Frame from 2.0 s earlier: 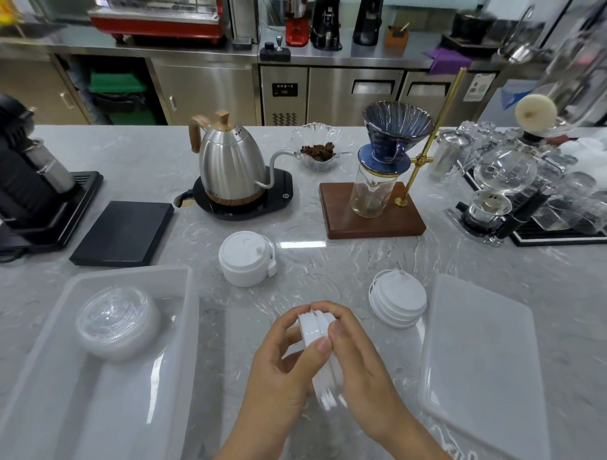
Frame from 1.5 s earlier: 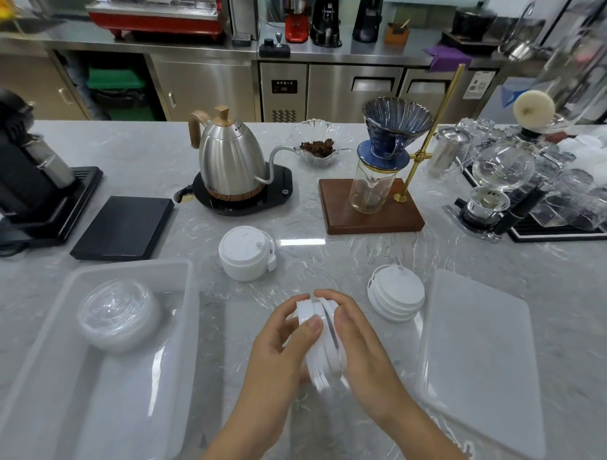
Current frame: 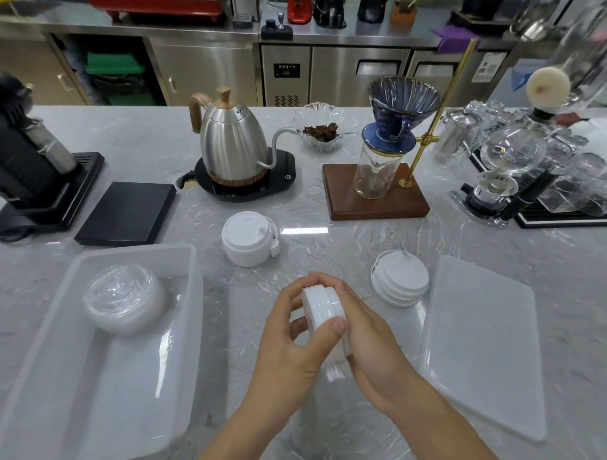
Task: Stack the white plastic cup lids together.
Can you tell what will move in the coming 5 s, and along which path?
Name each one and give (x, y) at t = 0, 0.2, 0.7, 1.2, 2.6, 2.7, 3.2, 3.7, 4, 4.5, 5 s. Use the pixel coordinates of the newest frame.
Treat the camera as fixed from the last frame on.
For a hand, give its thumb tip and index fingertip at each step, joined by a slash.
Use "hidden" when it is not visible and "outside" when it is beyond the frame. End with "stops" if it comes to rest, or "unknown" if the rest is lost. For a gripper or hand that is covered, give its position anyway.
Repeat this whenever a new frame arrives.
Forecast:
stack of white cup lids: (325, 321) (314, 330) (307, 338) (302, 342) (301, 349) (302, 347) (310, 350) (309, 354) (308, 356) (297, 337) (294, 339)
small stack of white cup lids: (401, 276) (401, 276) (401, 276) (399, 276) (325, 331) (323, 329) (324, 336) (322, 343) (318, 344) (300, 325) (296, 328)
left hand: (346, 321)/(324, 278) (333, 300)/(330, 287) (305, 298)/(322, 293) (295, 308)/(319, 303) (309, 296)/(349, 311) (312, 298)/(352, 314) (308, 296)/(350, 317) (308, 300)/(347, 317) (310, 307)/(341, 318) (289, 301)/(318, 295) (280, 302)/(314, 292)
right hand: (331, 284)/(307, 277) (324, 285)/(301, 274) (314, 299)/(305, 276) (385, 284)/(403, 236) (317, 372)/(305, 275) (321, 368)/(315, 280) (343, 372)/(308, 301) (336, 378)/(300, 306) (327, 379)/(298, 307) (382, 287)/(403, 254) (377, 281)/(401, 251)

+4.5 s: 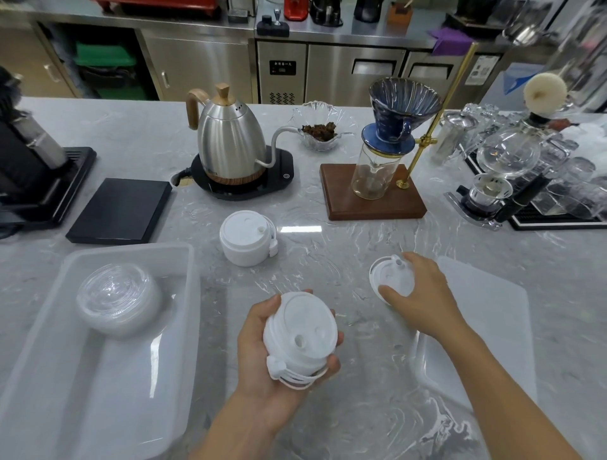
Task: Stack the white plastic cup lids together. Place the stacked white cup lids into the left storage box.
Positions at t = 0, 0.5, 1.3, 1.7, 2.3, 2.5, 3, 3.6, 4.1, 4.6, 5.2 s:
stack of white cup lids: (300, 339) (296, 340) (306, 350) (307, 349) (305, 355) (301, 360) (280, 354) (266, 332) (183, 331) (129, 336) (156, 338)
white plastic cup lid: (392, 278) (393, 270) (323, 336) (318, 334) (311, 347) (304, 353) (276, 350) hidden hidden hidden hidden
left hand: (292, 303)/(319, 296) (283, 304)/(316, 293) (299, 307)/(326, 309) (300, 310)/(339, 316) (291, 310)/(336, 318) (297, 323)/(332, 319) (267, 325)/(303, 312) (239, 321)/(261, 279) (152, 351)/(166, 307) (71, 360)/(90, 337) (165, 347)/(132, 332)
right hand: (381, 288)/(401, 255) (375, 282)/(399, 252) (343, 365)/(298, 296) (306, 362)/(299, 280) (320, 379)/(294, 301) (312, 387)/(290, 303) (290, 382)/(269, 302) (272, 328)/(264, 289) (183, 324)/(187, 286) (113, 316)/(102, 300) (163, 309)/(133, 307)

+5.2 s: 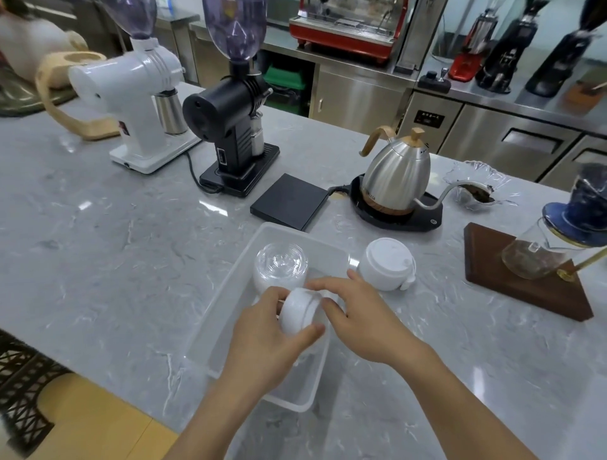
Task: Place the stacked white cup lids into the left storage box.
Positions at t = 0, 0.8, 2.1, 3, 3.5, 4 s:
stack of white cup lids: (302, 315) (311, 323) hidden (312, 319) stops
stack of white cup lids: (387, 264) (387, 264) (389, 264) (358, 197) (254, 266) (259, 293)
left hand: (323, 326)/(301, 301) (306, 314)/(306, 312) (393, 235)/(392, 255) (341, 189)/(342, 188) (235, 244)/(245, 245) (243, 264)/(253, 272)
right hand: (325, 295)/(303, 282) (333, 294)/(308, 283) (401, 254)/(399, 255) (374, 188)/(380, 180) (265, 259)/(272, 252) (268, 287)/(288, 288)

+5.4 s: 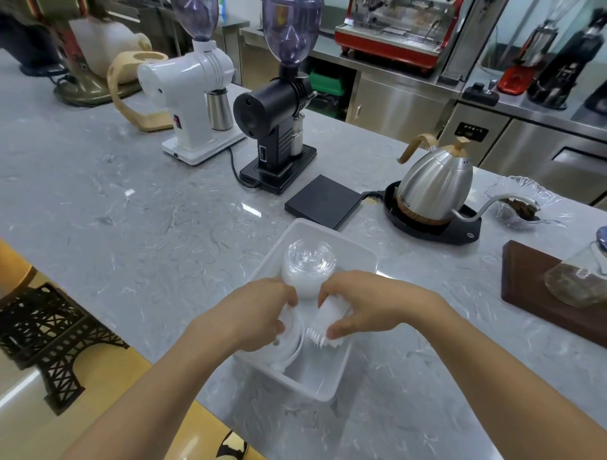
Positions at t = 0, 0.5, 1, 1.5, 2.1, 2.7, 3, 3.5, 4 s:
stack of white cup lids: (329, 322) (326, 315) (327, 309) (327, 308) (321, 324) (319, 327) (321, 327) (319, 329) (322, 334)
left hand: (282, 320)/(296, 295) (282, 317)/(294, 298) (301, 323)/(292, 308) (304, 331)/(296, 308) (307, 341)/(303, 300) (302, 346)/(292, 302) (293, 343)/(286, 310) (294, 343)/(289, 312) (296, 347)/(291, 316)
right hand: (324, 330)/(318, 304) (317, 316)/(314, 292) (311, 295)/(322, 293) (315, 296)/(320, 292) (319, 329)/(300, 307) (304, 331)/(292, 295) (312, 326)/(295, 297) (307, 324)/(299, 305) (306, 328)/(300, 310)

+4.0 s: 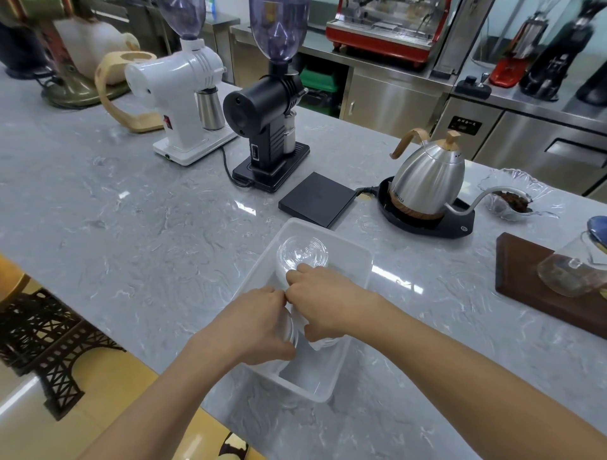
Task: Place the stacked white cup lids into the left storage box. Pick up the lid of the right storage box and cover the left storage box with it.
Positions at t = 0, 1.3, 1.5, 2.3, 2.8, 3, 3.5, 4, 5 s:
stack of white cup lids: (318, 332) (311, 305) (311, 305) (311, 305) (311, 305) (311, 305) hidden hidden hidden
stack of white cup lids: (282, 340) (261, 328) (261, 328) (261, 328) (261, 328) (261, 328) (261, 328) hidden hidden
translucent rectangular box lid: hidden outside outside outside outside outside (443, 306) (297, 293) (348, 314)
translucent plastic storage box: (298, 311) (298, 311) (298, 311) (298, 311) (298, 311) (298, 311) (298, 311) (298, 311) (339, 335)
left hand: (292, 345)/(286, 315) (452, 321)/(449, 328) (515, 377)/(530, 388) outside (598, 439)/(599, 409) (569, 392)/(575, 367) (374, 264)/(380, 252) (248, 259)/(249, 249) (296, 290)/(301, 274)
right hand: (301, 326)/(295, 308) (507, 328)/(515, 334) outside outside outside outside (505, 332)/(517, 310) (348, 310)/(358, 279) (395, 338)/(406, 299)

